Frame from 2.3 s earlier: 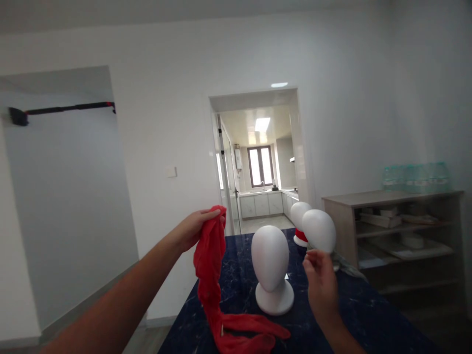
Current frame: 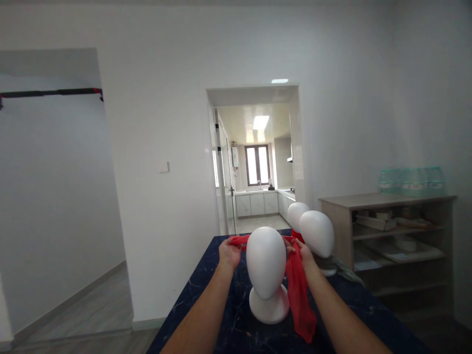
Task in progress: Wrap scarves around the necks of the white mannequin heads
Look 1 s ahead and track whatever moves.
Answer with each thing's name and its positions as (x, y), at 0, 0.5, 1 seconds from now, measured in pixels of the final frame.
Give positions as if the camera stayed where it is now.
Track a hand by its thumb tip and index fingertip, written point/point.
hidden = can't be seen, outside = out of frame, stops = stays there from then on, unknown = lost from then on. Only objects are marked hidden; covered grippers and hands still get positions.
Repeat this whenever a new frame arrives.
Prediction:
red scarf: (296, 275) (298, 311) (297, 325)
left hand: (234, 240)/(234, 235) (227, 275)/(227, 263) (245, 286)/(253, 299)

